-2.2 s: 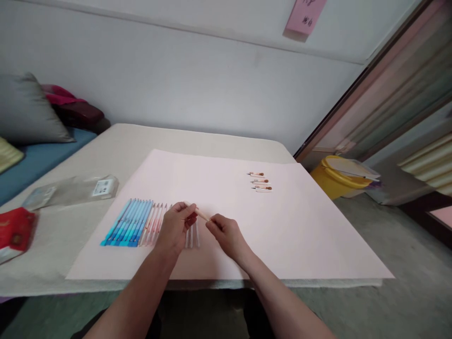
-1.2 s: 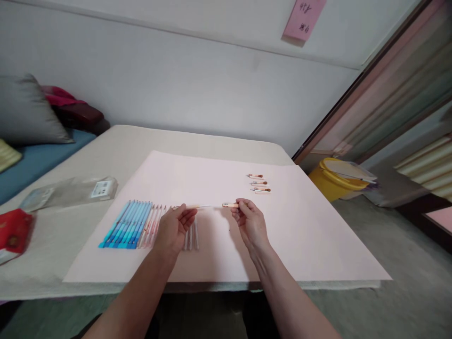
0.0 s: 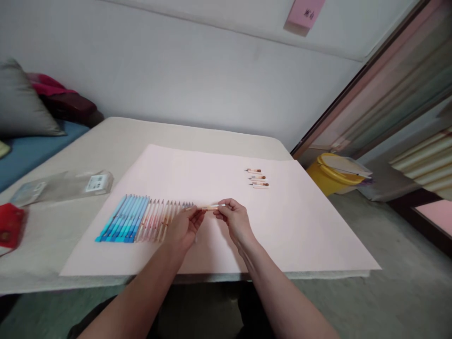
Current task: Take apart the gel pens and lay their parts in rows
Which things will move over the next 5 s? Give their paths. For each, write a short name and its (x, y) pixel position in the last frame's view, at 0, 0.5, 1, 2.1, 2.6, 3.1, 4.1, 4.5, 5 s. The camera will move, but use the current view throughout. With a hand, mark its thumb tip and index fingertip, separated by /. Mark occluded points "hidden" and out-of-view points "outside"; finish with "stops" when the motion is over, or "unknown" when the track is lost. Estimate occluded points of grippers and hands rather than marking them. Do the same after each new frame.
peach gel pen barrel: (214, 208) (220, 199) (223, 198) (213, 204) (212, 206) (211, 205) (215, 203) stops
peach gel pen tip section: (198, 208) (206, 192) (209, 192) (198, 200) (197, 199) (195, 198) (179, 197) stops
white ink refill: (214, 206) hidden hidden hidden hidden hidden (207, 199) stops
left hand: (197, 207)/(195, 206) (212, 216)/(210, 212) (213, 239)/(217, 242) (204, 204)/(204, 200) (205, 203)/(205, 196) (197, 200)/(194, 195) (179, 196)/(178, 196) stops
right hand: (218, 206)/(221, 203) (227, 201)/(231, 199) (230, 200)/(233, 198) (219, 205)/(223, 203) (217, 207)/(220, 204) (217, 206)/(221, 204) (224, 202)/(227, 200) stops

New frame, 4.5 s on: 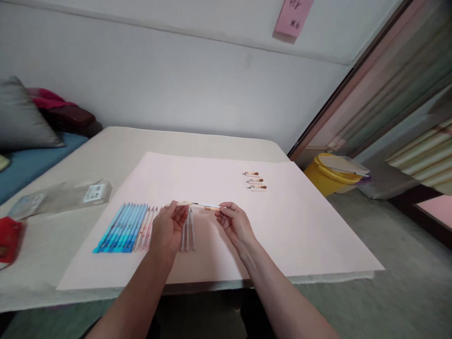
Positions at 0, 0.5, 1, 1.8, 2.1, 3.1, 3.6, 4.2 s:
peach gel pen tip section: (177, 204) (176, 204) (191, 208) (197, 212) (191, 206) (198, 211) (185, 201) (204, 216)
left hand: (178, 203)/(176, 203) (175, 203)/(175, 202) (186, 205)/(187, 204) (197, 211)/(194, 209) (185, 204)/(184, 203) (199, 207)/(198, 206) (181, 199)/(179, 199) (207, 214)/(204, 207)

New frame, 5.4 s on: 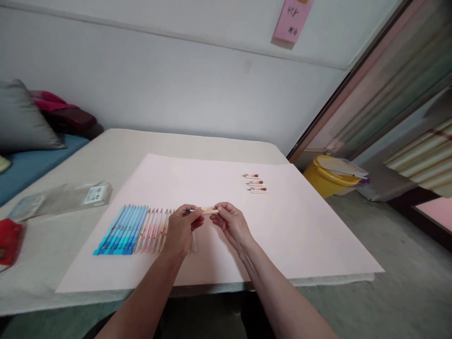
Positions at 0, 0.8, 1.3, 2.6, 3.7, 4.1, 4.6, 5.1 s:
peach gel pen barrel: (210, 211) (208, 211) (207, 212) (236, 199) (267, 194) (266, 194) (266, 194) hidden
peach gel pen tip section: (203, 212) (203, 214) (204, 216) (230, 202) (262, 198) stops
white ink refill: (199, 210) (199, 211) (200, 212) (230, 195) (262, 195) (261, 196) (260, 196) hidden
right hand: (218, 206)/(217, 208) (215, 213)/(213, 207) (215, 214)/(213, 206) (242, 199)/(243, 197) (268, 195)/(268, 195) (273, 193)/(269, 194) (276, 192)/(272, 195) (256, 194)/(262, 186)

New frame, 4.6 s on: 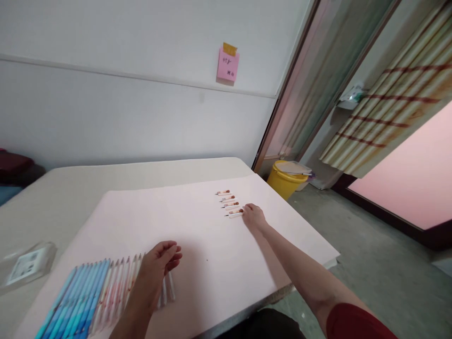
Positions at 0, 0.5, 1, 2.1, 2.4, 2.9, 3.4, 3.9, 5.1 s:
peach gel pen barrel: (238, 211) hidden hidden (231, 217) stops
gray gel pen barrel: (172, 289) (172, 289) (172, 289) (172, 289) (172, 289) (173, 281) (175, 264) (174, 277) (170, 263)
gray gel pen tip section: hidden hidden hidden (162, 261) (162, 261) (163, 262) (161, 247) (155, 252) (156, 256)
left hand: (178, 244)/(176, 244) (176, 246)/(175, 244) (174, 245)/(173, 244) (142, 247)/(144, 244) (131, 252)/(134, 249) (137, 253)/(141, 251) (148, 253)/(146, 251) (158, 250)/(159, 242) (160, 255)/(161, 241)
right hand: (246, 206)/(244, 210) (230, 212)/(234, 202) (228, 214)/(232, 201) (187, 252)/(184, 254) (177, 282)/(176, 275) (180, 281)/(183, 272) (181, 272)/(182, 277) (176, 260)/(170, 279) (175, 266)/(173, 282)

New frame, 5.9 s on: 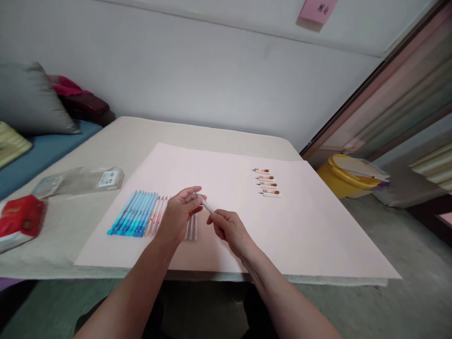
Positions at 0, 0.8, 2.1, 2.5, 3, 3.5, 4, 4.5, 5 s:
gray gel pen barrel: (209, 208) (212, 202) (219, 201) (219, 201) (220, 200) (221, 200) (224, 198) (227, 197) (231, 195)
gray gel pen tip section: (198, 197) (191, 195) (195, 195) (195, 195) (189, 193) (187, 194) (185, 193) (180, 192) (179, 192)
left hand: (202, 198)/(201, 188) (194, 191)/(189, 190) (202, 195)/(199, 188) (202, 196)/(199, 192) (196, 193)/(195, 194) (193, 191)/(191, 192) (190, 190)/(188, 191) (185, 189)/(182, 190) (181, 189)/(179, 190)
right hand: (213, 214)/(210, 224) (223, 207)/(225, 204) (231, 203)/(232, 201) (231, 203)/(232, 201) (231, 202)/(232, 200) (232, 202)/(233, 199) (234, 202)/(235, 198) (237, 200)/(238, 198) (243, 198)/(243, 196)

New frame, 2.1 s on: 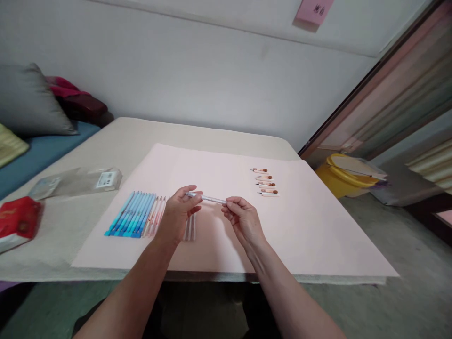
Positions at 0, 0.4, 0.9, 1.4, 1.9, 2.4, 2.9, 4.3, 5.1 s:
gray gel pen barrel: (217, 201) (216, 200) (217, 200) (219, 199) (221, 198) (225, 197) (229, 195) (222, 210) (226, 203)
gray gel pen tip section: (193, 195) (192, 195) (187, 193) (184, 194) (182, 193) (178, 192) (177, 192) (186, 196) (195, 196)
white ink refill: hidden hidden hidden (204, 196) (204, 195) (203, 194) (203, 193) (215, 198) (221, 190)
left hand: (200, 195)/(197, 188) (199, 195)/(197, 192) (194, 193)/(192, 194) (190, 191)/(188, 192) (188, 190)/(186, 191) (182, 189)/(179, 190) (179, 190)/(177, 190) (188, 194)/(186, 195) (195, 196)/(194, 192)
right hand: (228, 202)/(230, 200) (228, 203)/(229, 200) (229, 202)/(230, 200) (229, 202)/(231, 199) (232, 201)/(233, 198) (235, 199)/(236, 197) (240, 197)/(241, 195) (233, 199)/(230, 204) (238, 195)/(236, 198)

